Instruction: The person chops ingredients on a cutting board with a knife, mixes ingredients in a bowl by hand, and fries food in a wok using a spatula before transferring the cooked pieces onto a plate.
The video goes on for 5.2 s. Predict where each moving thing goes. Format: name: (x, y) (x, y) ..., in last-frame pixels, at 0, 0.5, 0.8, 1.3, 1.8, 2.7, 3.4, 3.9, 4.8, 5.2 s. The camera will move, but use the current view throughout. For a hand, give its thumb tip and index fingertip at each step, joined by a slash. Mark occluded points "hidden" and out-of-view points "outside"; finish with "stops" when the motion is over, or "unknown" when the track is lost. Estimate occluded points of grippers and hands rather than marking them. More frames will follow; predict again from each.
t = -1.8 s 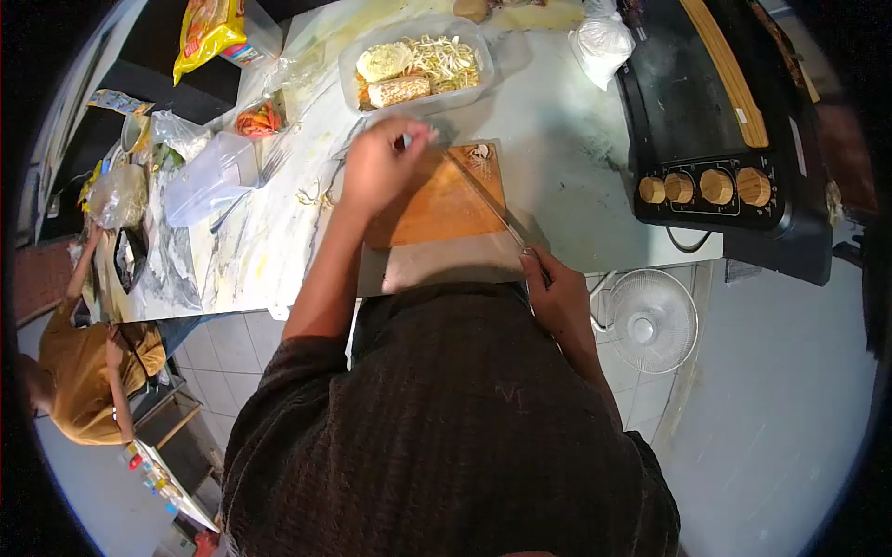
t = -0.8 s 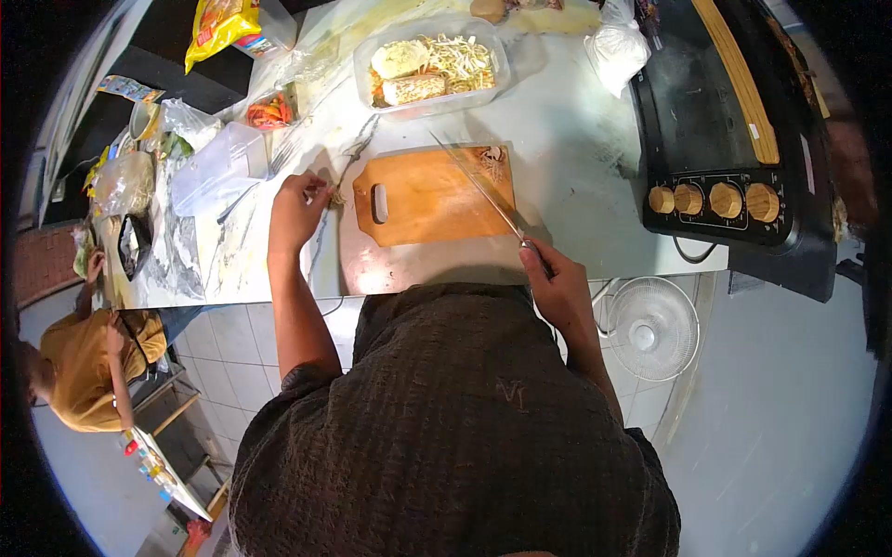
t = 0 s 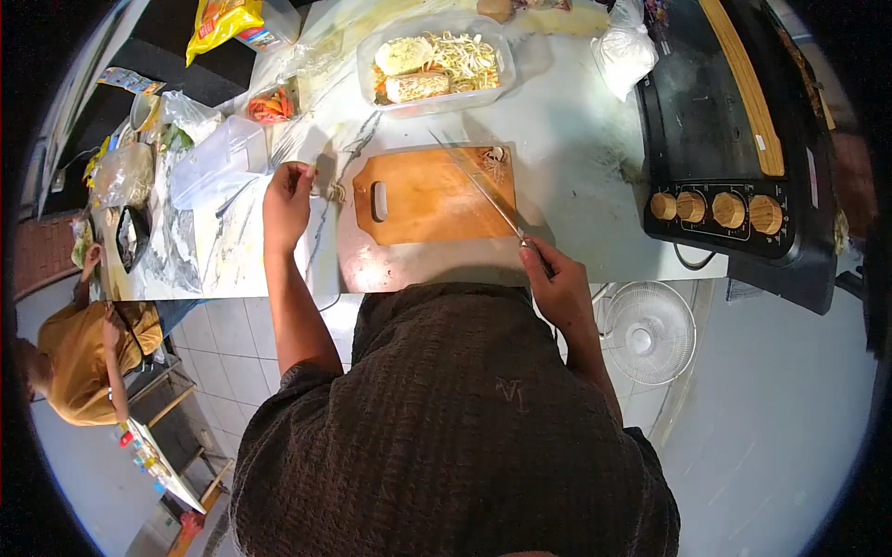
kitchen knife with dark handle: (495, 205) (499, 206) (496, 209) (486, 219) (484, 219) (511, 211) (491, 201) (492, 201) (491, 213) (491, 214)
single bean sprout: (312, 171) (426, 175) (441, 173) (432, 175) (430, 176) hidden hidden hidden hidden hidden
single bean sprout: hidden hidden hidden hidden hidden hidden (334, 176) (343, 144) (444, 169) (444, 170)
left hand: (311, 173)/(311, 173) (418, 174)/(414, 167) (436, 178)/(427, 177) (426, 181)/(416, 182) (426, 183)/(415, 185) (382, 69)/(374, 61) (334, 173)/(327, 174) (339, 145)/(342, 142) (439, 171)/(437, 172) (440, 171)/(437, 173)
right hand: (527, 252)/(530, 241) (529, 254)/(531, 245) (527, 258)/(528, 252) (518, 262)/(518, 253) (515, 263)/(516, 256) (537, 262)/(538, 252) (524, 246)/(525, 233) (526, 246)/(528, 234) (521, 259)/(521, 252) (521, 258)/(521, 250)

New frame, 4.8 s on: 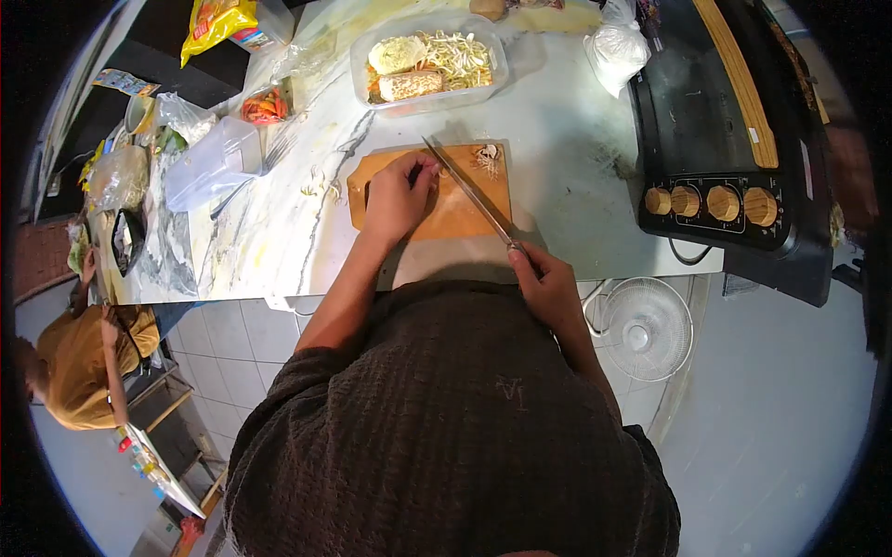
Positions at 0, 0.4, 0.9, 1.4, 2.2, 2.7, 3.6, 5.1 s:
kitchen knife with dark handle: (485, 210) (485, 211) (506, 216) (510, 211) (495, 202) (490, 208) (478, 213) (486, 201)
single bean sprout: (438, 167) (438, 168) (432, 145) hidden hidden hidden hidden hidden
single bean sprout: hidden hidden hidden hidden (324, 178) (437, 172) (428, 173) hidden
left hand: (432, 169)/(430, 170) (434, 169)/(431, 171) (424, 146)/(424, 147) (331, 96)/(332, 87) (321, 173)/(316, 171) (432, 176)/(428, 169) (426, 178)/(429, 172) (313, 178)/(305, 178)
right hand: (516, 255)/(516, 249) (516, 254)/(516, 247) (532, 257)/(534, 246) (532, 256)/(535, 247) (525, 248)/(527, 237) (521, 254)/(522, 245) (508, 258)/(508, 253) (517, 243)/(520, 233)

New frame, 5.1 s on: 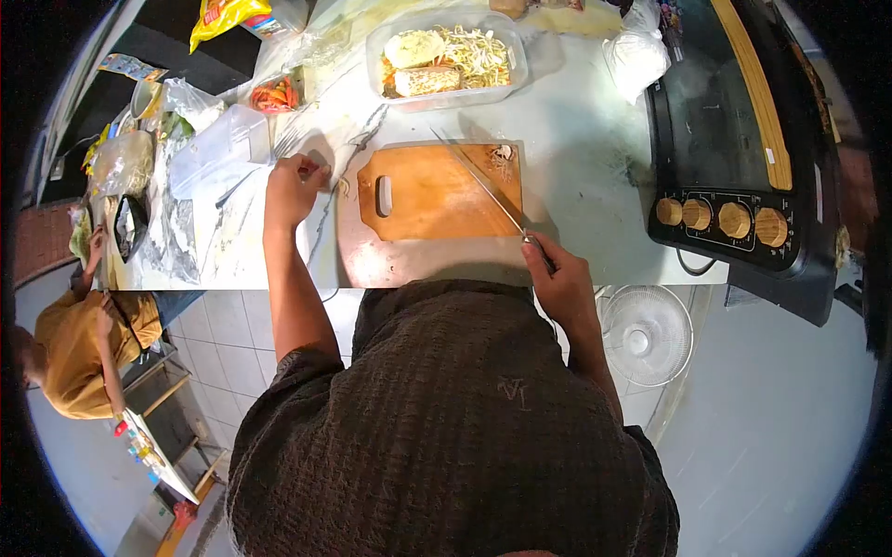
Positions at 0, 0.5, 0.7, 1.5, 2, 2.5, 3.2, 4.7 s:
kitchen knife with dark handle: (499, 203) (503, 203) (505, 205) (499, 215) (499, 214) (516, 212) (510, 206) (509, 212)
single bean sprout: (319, 174) (323, 146) (385, 145) (458, 168) (456, 169) (465, 44) hidden hidden
single bean sprout: hidden hidden hidden hidden hidden hidden (314, 188) (460, 163)
left hand: (323, 171)/(314, 170) (320, 139)/(320, 144) (378, 149)/(380, 146) (453, 172)/(447, 168) (453, 172)/(447, 169) (466, 49)/(450, 44) (309, 189)/(307, 175) (453, 168)/(451, 164)
right hand: (529, 248)/(532, 237) (532, 251)/(535, 242) (533, 252)/(536, 243) (526, 261)/(526, 256) (528, 259)/(530, 251) (541, 260)/(545, 250) (536, 252)/(538, 244) (535, 256)/(535, 248)

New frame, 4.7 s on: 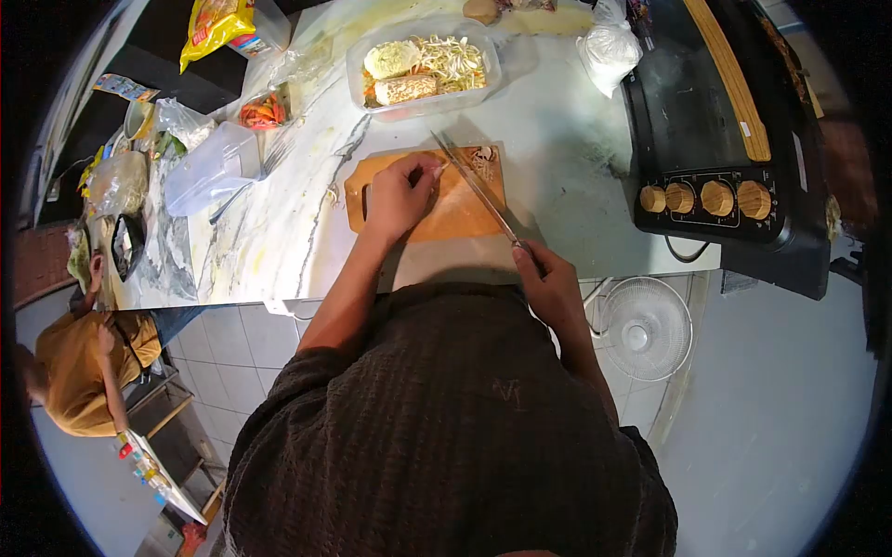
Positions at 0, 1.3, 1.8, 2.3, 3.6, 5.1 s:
single bean sprout: (442, 166) (428, 52) hidden hidden hidden hidden
single bean sprout: hidden hidden hidden (332, 189) (436, 168) (430, 169)
left hand: (435, 171)/(433, 168) (433, 61)/(423, 41) (326, 173)/(319, 167) (329, 192)/(322, 193) (427, 167)/(431, 165) (416, 173)/(420, 169)

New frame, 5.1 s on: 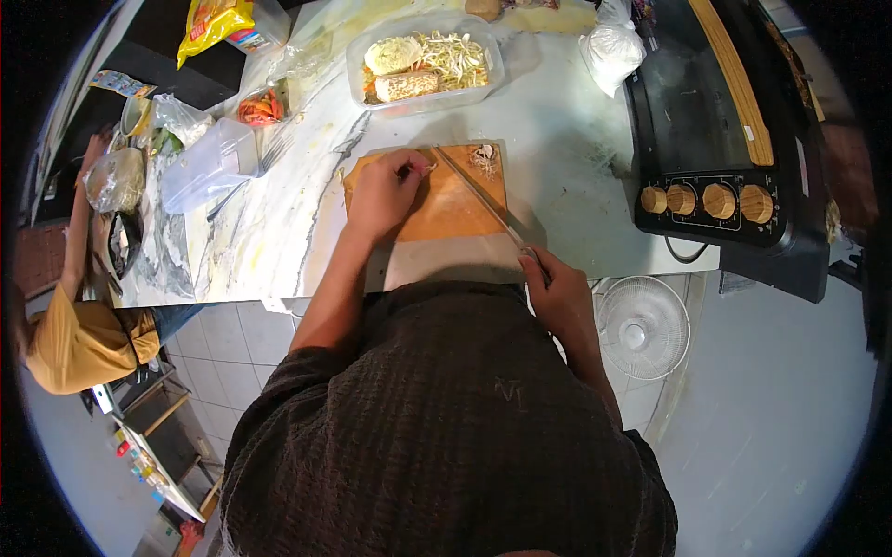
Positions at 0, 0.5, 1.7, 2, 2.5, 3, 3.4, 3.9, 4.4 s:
kitchen knife with dark handle: (498, 217) (500, 221) (484, 209) (492, 209) (486, 209) (484, 210) (508, 219) (541, 214) (541, 208)
single bean sprout: hidden hidden (344, 152) (423, 165) (432, 165) (433, 166) (427, 81) hidden hidden
left hand: (417, 171)/(420, 166) (392, 64)/(375, 44) (339, 157)/(343, 155) (416, 163)/(416, 163) (432, 168)/(426, 165) (431, 167)/(425, 165) (422, 91)/(419, 85) (470, 159)/(473, 146) (472, 163)/(468, 159)
right hand: (529, 257)/(530, 250) (529, 265)/(534, 256) (520, 252)/(522, 244) (523, 253)/(527, 246) (518, 254)/(521, 246) (517, 252)/(522, 247) (536, 265)/(540, 257) (561, 260)/(563, 253) (562, 258)/(564, 251)

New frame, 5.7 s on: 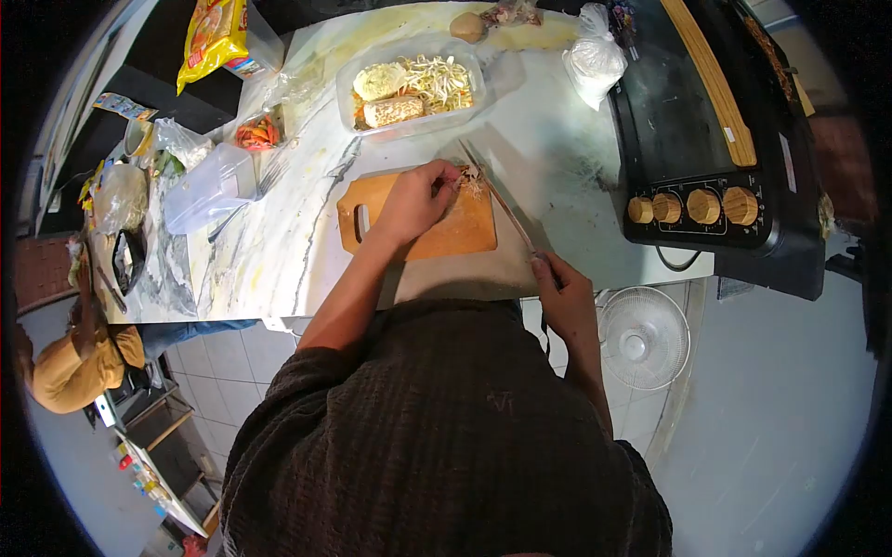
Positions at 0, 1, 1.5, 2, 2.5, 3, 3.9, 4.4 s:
kitchen knife with dark handle: (511, 217) (512, 222) (500, 226) (458, 211) stops
clear plastic tub of vegetables: (413, 91) (413, 91) (413, 91) (413, 91) (413, 91) (412, 90) (407, 101) (385, 115)
handful of bean sprouts: hidden hidden hidden (437, 80) (437, 80) (423, 79) (429, 84) (406, 64)
left hand: (455, 187)/(451, 180) (446, 182)/(444, 170) (417, 190)/(413, 182) (351, 215)/(348, 211) (352, 231)/(349, 230) (312, 209)/(310, 206) (351, 118)/(339, 125) (337, 157)/(328, 163)
right hand: (539, 262)/(543, 254) (534, 267)/(537, 258) (525, 270)/(529, 261) (483, 263)/(490, 253) (490, 173)/(498, 142) (433, 116)/(421, 59) (450, 96)/(437, 69) (402, 86)/(402, 55)

